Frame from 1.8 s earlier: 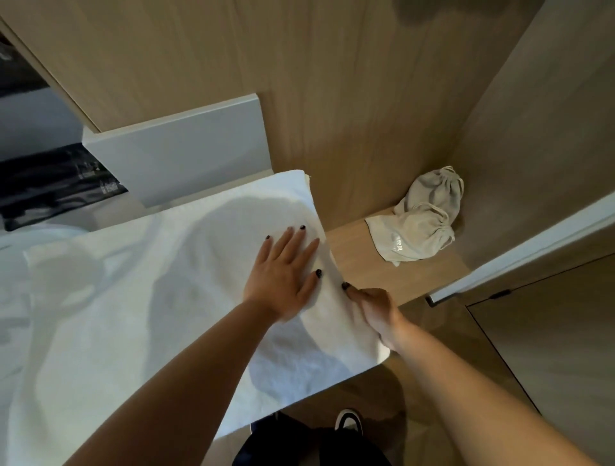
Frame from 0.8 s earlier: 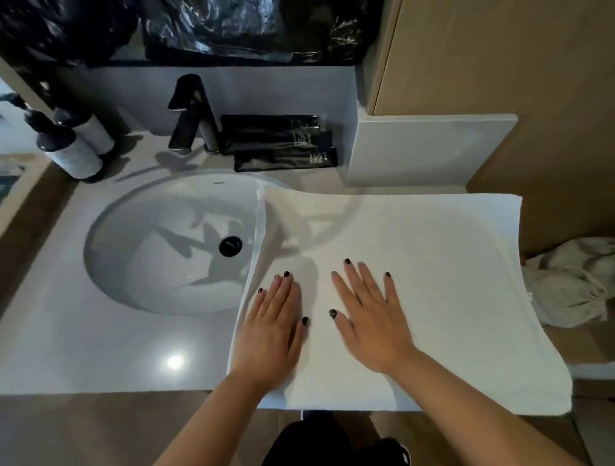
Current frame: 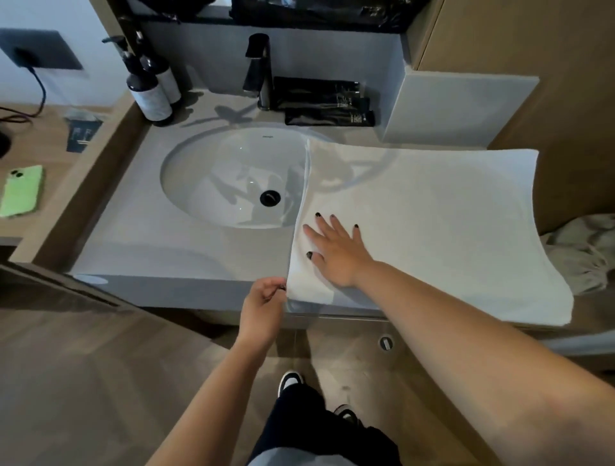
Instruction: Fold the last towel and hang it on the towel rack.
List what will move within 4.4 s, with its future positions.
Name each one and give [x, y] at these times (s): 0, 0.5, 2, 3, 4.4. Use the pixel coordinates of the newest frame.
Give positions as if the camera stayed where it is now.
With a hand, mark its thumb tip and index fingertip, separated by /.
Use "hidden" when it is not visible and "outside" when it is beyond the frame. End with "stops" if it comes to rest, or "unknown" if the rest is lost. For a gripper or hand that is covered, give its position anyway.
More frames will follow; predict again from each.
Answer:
white towel: [428, 229] [416, 230] [413, 235] [428, 238] [425, 212]
left hand: [281, 291]/[288, 283] [300, 268]/[300, 288] [351, 288]/[341, 293] [308, 280]/[308, 267] [316, 142]/[316, 157]
right hand: [313, 251]/[306, 223] [313, 256]/[306, 230] [411, 297]/[406, 300] [594, 318]/[606, 303] [611, 193]/outside

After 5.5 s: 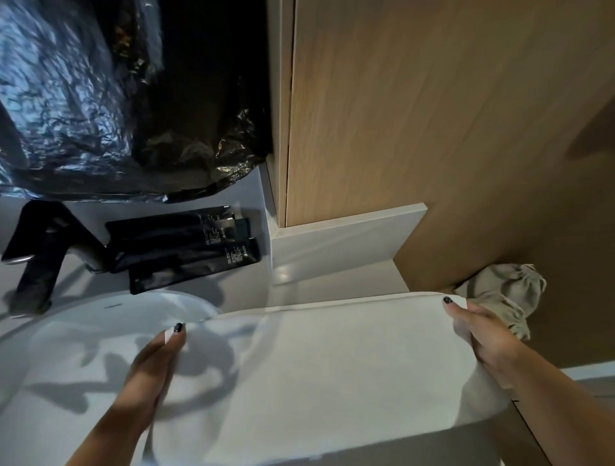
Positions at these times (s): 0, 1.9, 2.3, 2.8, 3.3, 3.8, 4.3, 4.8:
left hand: [185, 330]/[197, 335] [169, 361]/[161, 357] [284, 369]/[271, 333] [294, 407]/[274, 364] [245, 453]/[209, 405] [282, 413]/[243, 368] [362, 382]/[327, 330] [363, 345]/[335, 306]
right hand: [442, 303]/[434, 305] [439, 275]/[437, 284] [312, 354]/[305, 323] [323, 380]/[324, 341] [374, 379]/[381, 326] [343, 424]/[339, 380] [413, 379]/[415, 349] [417, 324]/[411, 286]

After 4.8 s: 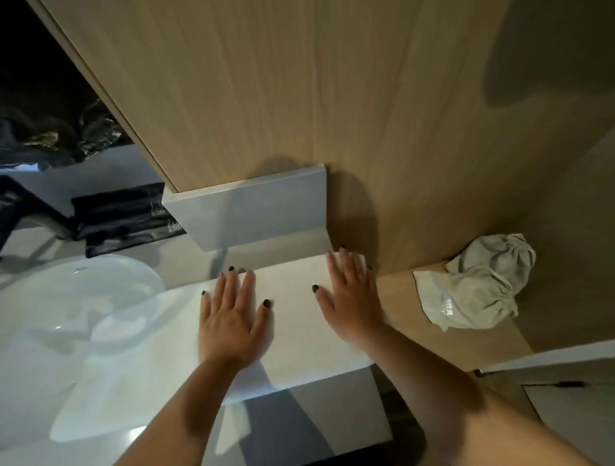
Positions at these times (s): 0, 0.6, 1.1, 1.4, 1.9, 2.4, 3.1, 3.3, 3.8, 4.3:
white towel: [226, 338] [243, 344] [253, 333] [249, 325] [249, 325] [232, 334] [235, 357] [233, 353] [234, 368] [236, 362]
left hand: [264, 303]/[249, 269] [347, 379]/[332, 321] [292, 379]/[292, 341] [263, 404]/[281, 339] [162, 408]/[192, 352] [105, 403]/[122, 384] [80, 374]/[88, 376] [80, 390]/[81, 388] [60, 390]/[62, 398] [79, 367]/[72, 395]
right hand: [319, 285]/[330, 250] [370, 325]/[378, 327] [375, 328]/[378, 291] [318, 371]/[287, 323] [344, 348]/[308, 310] [367, 366]/[342, 333] [377, 339]/[384, 328] [378, 325]/[382, 327] [383, 317]/[392, 323] [377, 313]/[386, 321]

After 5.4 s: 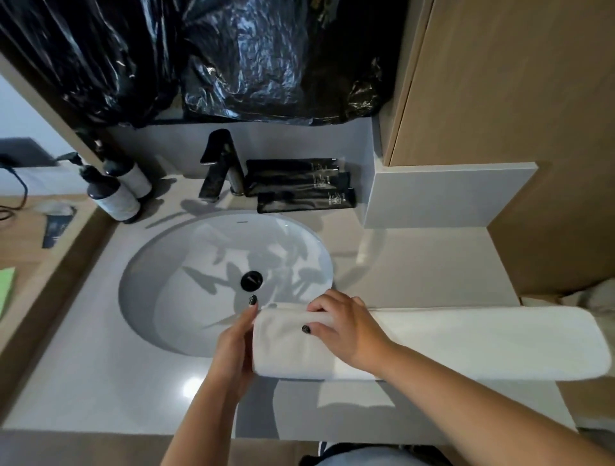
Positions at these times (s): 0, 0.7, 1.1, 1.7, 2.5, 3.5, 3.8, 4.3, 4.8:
white towel: [428, 343] [417, 343] [417, 339] [414, 341] [411, 345] [417, 338] [470, 338] outside hidden
left hand: [256, 301]/[279, 311] [268, 303]/[271, 307] [340, 307]/[342, 308] [427, 306]/[415, 305] [424, 335]/[414, 305] [443, 325]/[431, 293] [515, 341]/[484, 290] outside unknown
right hand: [307, 318]/[309, 309] [364, 299]/[372, 311] [383, 281]/[386, 295] [459, 281]/[459, 302] [459, 331]/[461, 300] [575, 327]/[561, 331] outside unknown

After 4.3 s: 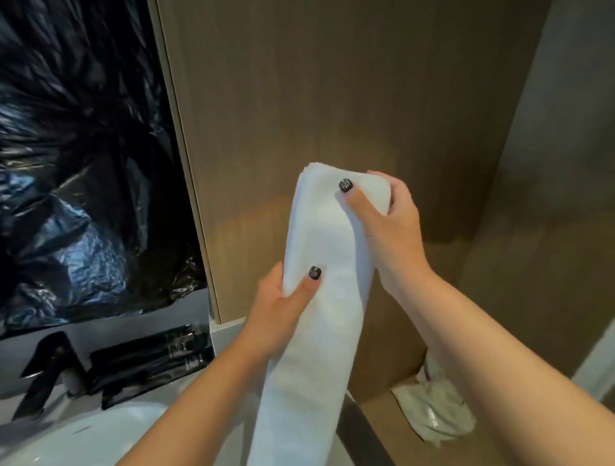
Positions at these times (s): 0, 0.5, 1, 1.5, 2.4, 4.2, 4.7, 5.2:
white towel: [309, 356] [344, 271] [481, 311] hidden hidden hidden outside hidden
left hand: [324, 265]/[317, 264] [311, 113]/[300, 144] outside/[363, 46] unknown
right hand: [341, 186]/[362, 173] [338, 228]/[335, 227] outside/[392, 411] unknown

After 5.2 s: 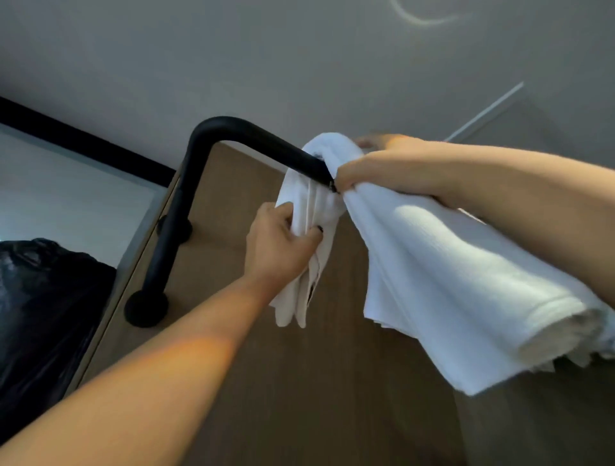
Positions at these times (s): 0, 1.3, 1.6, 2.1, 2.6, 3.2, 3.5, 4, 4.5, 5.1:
white towel: [394, 231] [390, 199] [380, 164] [322, 300] hidden hidden hidden hidden hidden hidden
left hand: [317, 227]/[305, 232] [327, 247]/[318, 212] [318, 113]/[332, 120] [308, 65]/[332, 101] unknown
right hand: [324, 180]/[331, 175] [380, 124]/[388, 131] [390, 79]/[402, 81] [315, 97]/[331, 67] unknown

